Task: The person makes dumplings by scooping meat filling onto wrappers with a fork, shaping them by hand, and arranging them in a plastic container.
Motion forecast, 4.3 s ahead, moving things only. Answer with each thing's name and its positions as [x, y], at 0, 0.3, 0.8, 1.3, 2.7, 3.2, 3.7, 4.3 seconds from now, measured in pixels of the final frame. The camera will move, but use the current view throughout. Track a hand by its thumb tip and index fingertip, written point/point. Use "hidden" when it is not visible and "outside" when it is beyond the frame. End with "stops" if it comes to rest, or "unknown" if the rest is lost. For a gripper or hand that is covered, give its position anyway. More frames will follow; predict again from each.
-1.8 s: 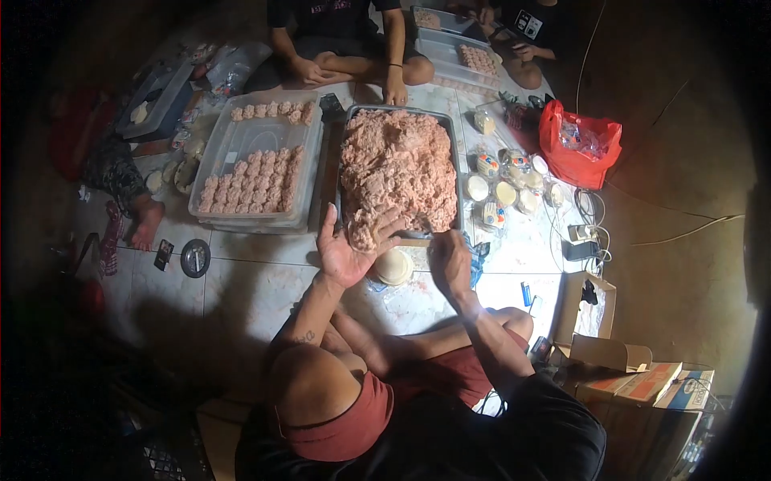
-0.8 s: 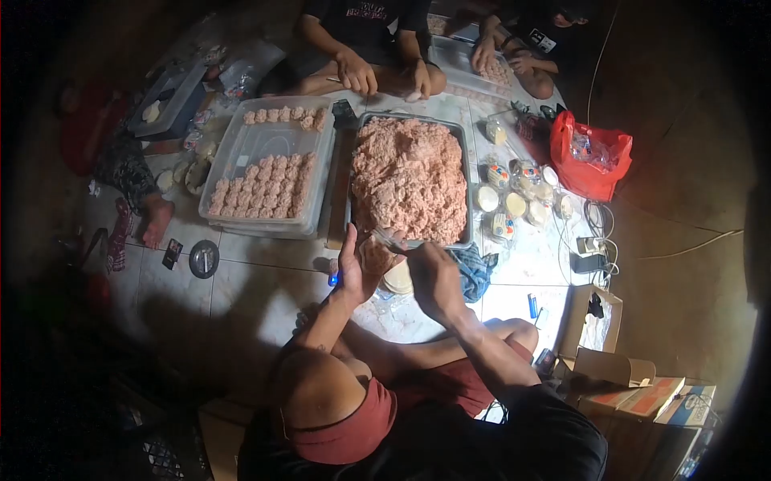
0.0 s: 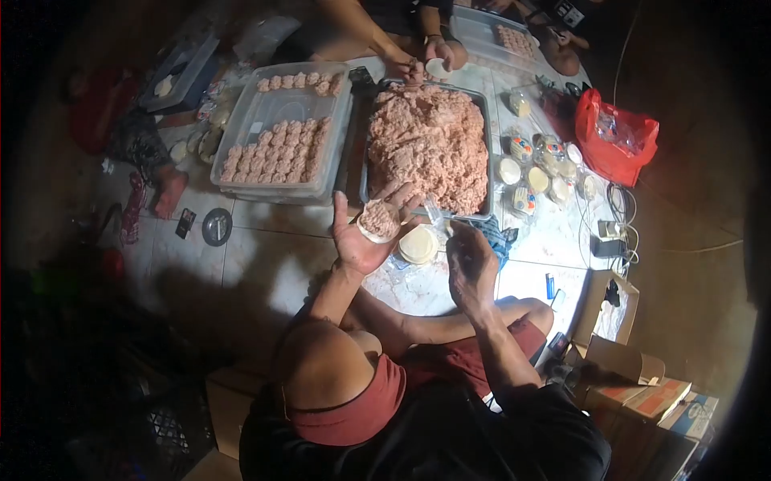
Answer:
metal fork: [438, 221] [432, 214] [443, 192] [434, 248] [598, 267] [560, 144] [520, 164] [461, 194]
dumpling wrapper with meat filling: [378, 221] [373, 220] [384, 237] [388, 230] [352, 224] [399, 186] [396, 151] [418, 276]
left hand: [337, 190]/[400, 181] [330, 189]/[393, 177] [351, 197]/[410, 207] [360, 198]/[409, 208] [393, 183]/[394, 199] [429, 155]/[432, 179] [440, 123]/[437, 143] [397, 248]/[422, 250]
right hand: [455, 246]/[454, 234] [447, 233]/[450, 232] [455, 210]/[455, 205] [452, 270]/[450, 259] [587, 281]/[581, 278] [587, 170]/[583, 160] [568, 136]/[552, 115] [502, 201]/[494, 186]

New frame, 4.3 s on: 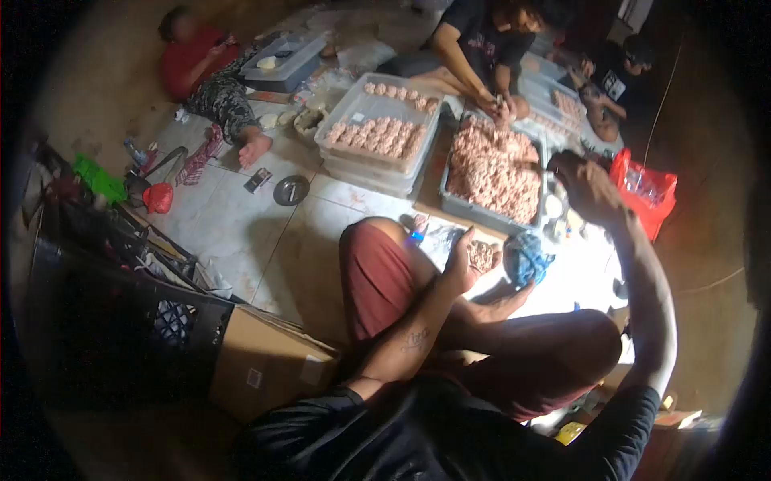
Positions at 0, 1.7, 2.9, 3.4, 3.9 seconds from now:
metal fork: [536, 167] [508, 215] [496, 250] stops
dumpling wrapper with meat filling: [481, 256] [476, 250] [468, 215] [470, 215] [485, 239]
left hand: [470, 226]/[487, 235] [485, 253]/[493, 233] [496, 237]/[485, 224] [494, 239]/[479, 226] [502, 252]/[494, 234]
right hand: [561, 173]/[557, 165] [493, 227]/[488, 228] [495, 265]/[485, 260] stops

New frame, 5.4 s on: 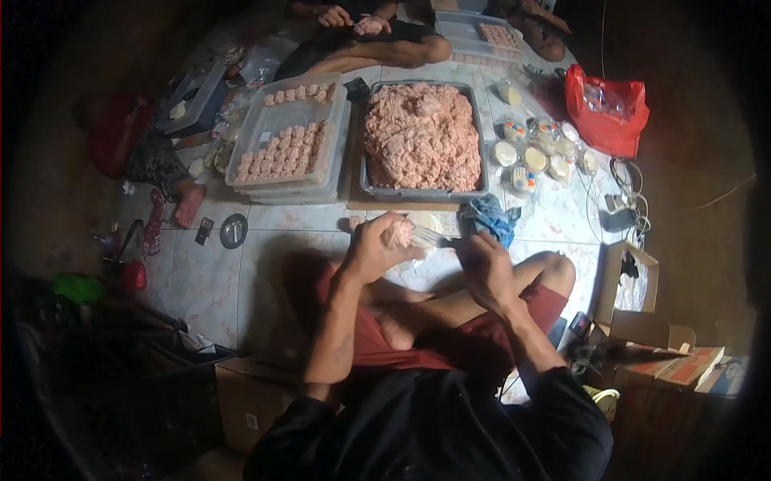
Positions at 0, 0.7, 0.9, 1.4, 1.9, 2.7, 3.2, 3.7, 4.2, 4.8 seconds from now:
metal fork: [436, 239] [419, 238] [422, 241] [459, 239] [436, 249] [447, 191] [413, 243] [451, 169] [412, 235] hidden
dumpling wrapper with meat filling: [399, 233] [402, 229] [405, 232] [402, 228] [402, 235] [383, 240] [391, 237] [377, 242] [394, 231] [366, 203]
left hand: [422, 256]/[406, 235] [419, 242]/[409, 231] [428, 249]/[416, 233] [427, 245]/[412, 225] [421, 247]/[414, 225] [415, 255]/[400, 237] [414, 239]/[399, 231] [410, 252]/[394, 234] [422, 236]/[407, 227] [381, 207]/[382, 193]
right hand: [459, 258]/[462, 252] [443, 250]/[447, 250] [447, 253]/[452, 255] [474, 247]/[474, 248] [463, 266]/[465, 263] [464, 216]/[464, 208] [440, 256]/[440, 253] [461, 176]/[459, 166] [451, 243]/[446, 236] [429, 168]/[427, 161]

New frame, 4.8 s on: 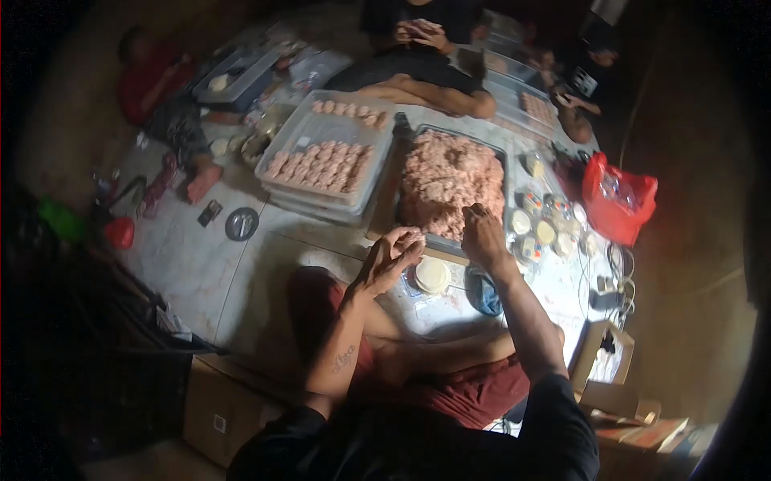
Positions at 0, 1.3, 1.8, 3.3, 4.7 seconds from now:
dumpling wrapper with meat filling: [408, 240] [316, 136] [315, 144] stops
left hand: [422, 248]/[420, 234] [285, 216]/[287, 216] [290, 215]/[293, 215] [293, 211]/[297, 212] [355, 228]/[355, 227]
right hand: [464, 222]/[462, 215] [315, 139]/[313, 135] [314, 143]/[309, 143] [305, 165]/[299, 159] [489, 241]/[493, 239]

